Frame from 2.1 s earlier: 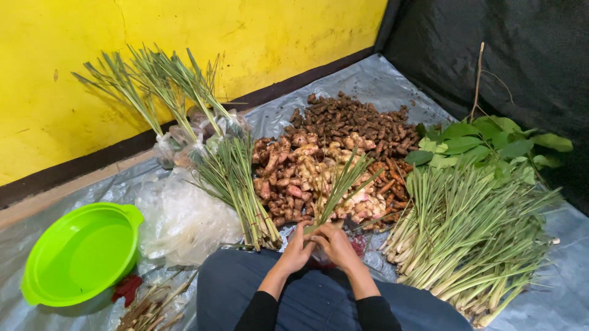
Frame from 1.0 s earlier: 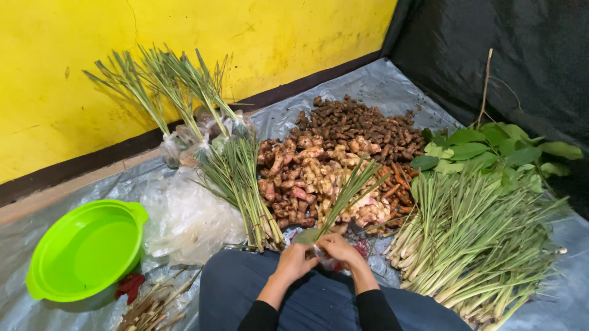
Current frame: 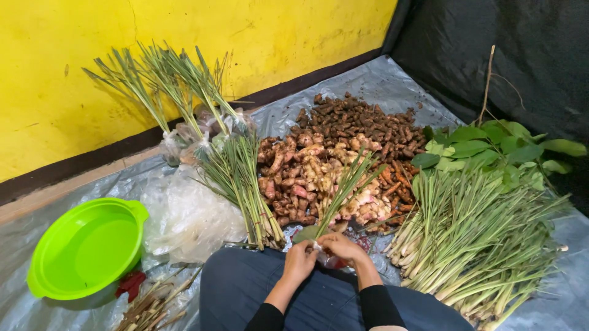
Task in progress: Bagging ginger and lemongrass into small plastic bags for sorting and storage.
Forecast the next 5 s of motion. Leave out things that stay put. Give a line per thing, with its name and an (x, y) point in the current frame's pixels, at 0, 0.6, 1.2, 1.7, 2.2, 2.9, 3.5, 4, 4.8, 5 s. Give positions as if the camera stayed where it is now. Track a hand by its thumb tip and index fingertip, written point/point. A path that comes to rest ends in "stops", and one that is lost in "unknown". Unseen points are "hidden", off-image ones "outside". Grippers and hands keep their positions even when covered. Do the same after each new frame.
left hand: (317, 251)/(316, 246) (315, 252)/(313, 254) (307, 260)/(307, 261) (316, 256)/(311, 265) (307, 247)/(308, 254) (304, 247)/(300, 258) (298, 257)/(303, 247) (310, 256)/(306, 262) (312, 256)/(304, 240) (317, 259)/(302, 229)
right hand: (321, 244)/(315, 251) (316, 248)/(313, 251) (326, 234)/(329, 234) (330, 227)/(334, 231) (326, 236)/(324, 244) (327, 235)/(326, 234) (322, 236)/(321, 228) (332, 232)/(337, 231) (312, 239)/(315, 240) (312, 239)/(313, 240)

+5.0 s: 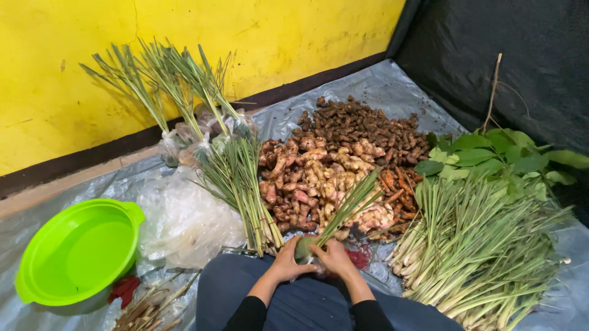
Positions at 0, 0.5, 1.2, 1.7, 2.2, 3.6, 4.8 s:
filled plastic bag with lemongrass stalks: (312, 249) (312, 248) (312, 245) (291, 226) (286, 210) (270, 115) (257, 114)
left hand: (317, 266)/(301, 234) (300, 239)/(298, 237) (285, 227)/(300, 245) (277, 224)/(295, 222) (270, 220)/(286, 212) (236, 172)/(249, 163) (241, 175)/(254, 168)
right hand: (311, 246)/(312, 246) (306, 252)/(323, 250) (329, 238)/(316, 221) (291, 234)/(303, 213) (277, 231)/(299, 205) (265, 127)/(280, 116) (263, 129)/(264, 120)

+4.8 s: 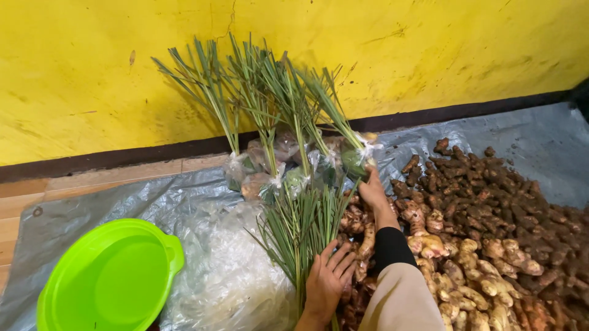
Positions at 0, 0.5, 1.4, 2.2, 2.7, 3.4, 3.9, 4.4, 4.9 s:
left hand: (317, 254)/(336, 241) (319, 257)/(337, 243) (323, 303)/(321, 299) (304, 308)/(301, 301) (264, 291)/(266, 282) outside outside outside outside
right hand: (360, 182)/(364, 167) (368, 182)/(364, 170) outside outside outside outside outside outside outside

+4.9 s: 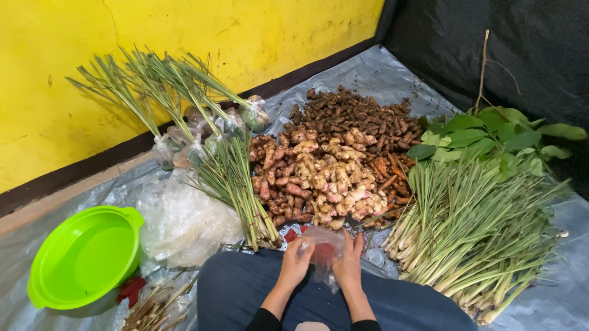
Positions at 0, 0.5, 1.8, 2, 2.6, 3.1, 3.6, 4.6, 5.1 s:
small clear plastic bag: (322, 253) (317, 249) (322, 250) (322, 251) (319, 249) (331, 248) (331, 245) (319, 249) (324, 248)
reddish-brown galangal piece: hidden hidden hidden hidden hidden hidden hidden (315, 215) (321, 244)
left hand: (312, 245)/(311, 241) (294, 236)/(292, 239) (297, 241)/(298, 236) (300, 245)/(304, 248) (295, 258)/(301, 234) (306, 250)/(298, 234) (305, 251)/(302, 238) (301, 253)/(302, 228) (305, 247)/(302, 223)
right hand: (335, 256)/(345, 229) (339, 251)/(342, 239) (350, 247)/(348, 255) (347, 255)/(338, 248) (332, 257)/(337, 240) (286, 218)/(288, 196) (277, 215)/(286, 192) (319, 214)/(318, 214) (334, 241)/(323, 229)

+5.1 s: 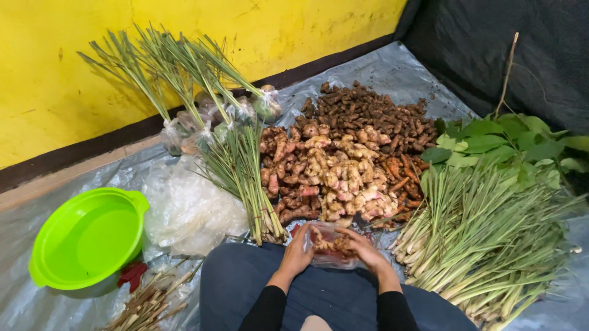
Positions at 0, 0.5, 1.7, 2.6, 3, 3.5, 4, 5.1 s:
small clear plastic bag: (331, 248) (329, 247) (331, 244) (328, 243) (328, 242) (333, 243) (350, 239) (354, 240)
pale ginger piece: hidden hidden (350, 178) (326, 241) (328, 239) (332, 242) (349, 239) (354, 238)
left hand: (311, 246)/(310, 222) (310, 250)/(312, 223) (310, 252)/(312, 222) (312, 249)/(311, 220) (314, 250)/(314, 221) (318, 249)/(319, 222) (336, 241)/(338, 215) (342, 239)/(335, 217)
right hand: (343, 242)/(332, 229) (343, 248)/(334, 247) (339, 178)/(348, 177) (334, 245)/(331, 251) (339, 243)/(351, 227) (344, 248)/(360, 233) (371, 242)/(376, 233) (410, 181)/(414, 180)

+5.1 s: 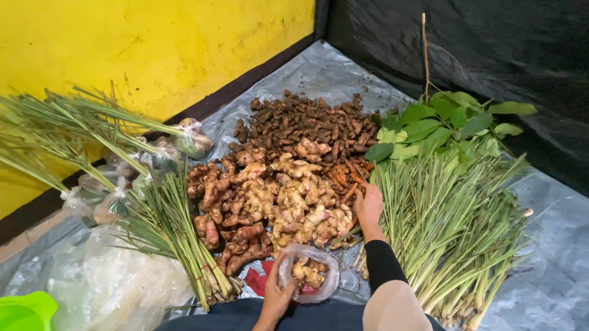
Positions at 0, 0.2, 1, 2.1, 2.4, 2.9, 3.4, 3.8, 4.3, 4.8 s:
orange turmeric piece: (351, 192) (353, 191) (348, 180) (303, 286) (301, 286) (300, 287) (300, 288) (302, 287) (305, 285) (310, 287)
left hand: (296, 278)/(285, 253) (295, 280)/(285, 253) (296, 282)/(288, 252) (288, 290)/(283, 262) (287, 289)/(280, 263) (287, 286)/(274, 264) (283, 297)/(270, 270) (284, 290)/(278, 262) (292, 282)/(278, 255) (294, 280)/(280, 255)
right hand: (358, 188)/(362, 185) (362, 180)/(364, 181) (345, 184)/(353, 180) (319, 273)/(320, 265) (326, 271)/(331, 271) (266, 267)/(262, 267) (228, 275)/(232, 265) (265, 241)/(272, 257) (378, 199)/(377, 191) (380, 188)/(385, 182)

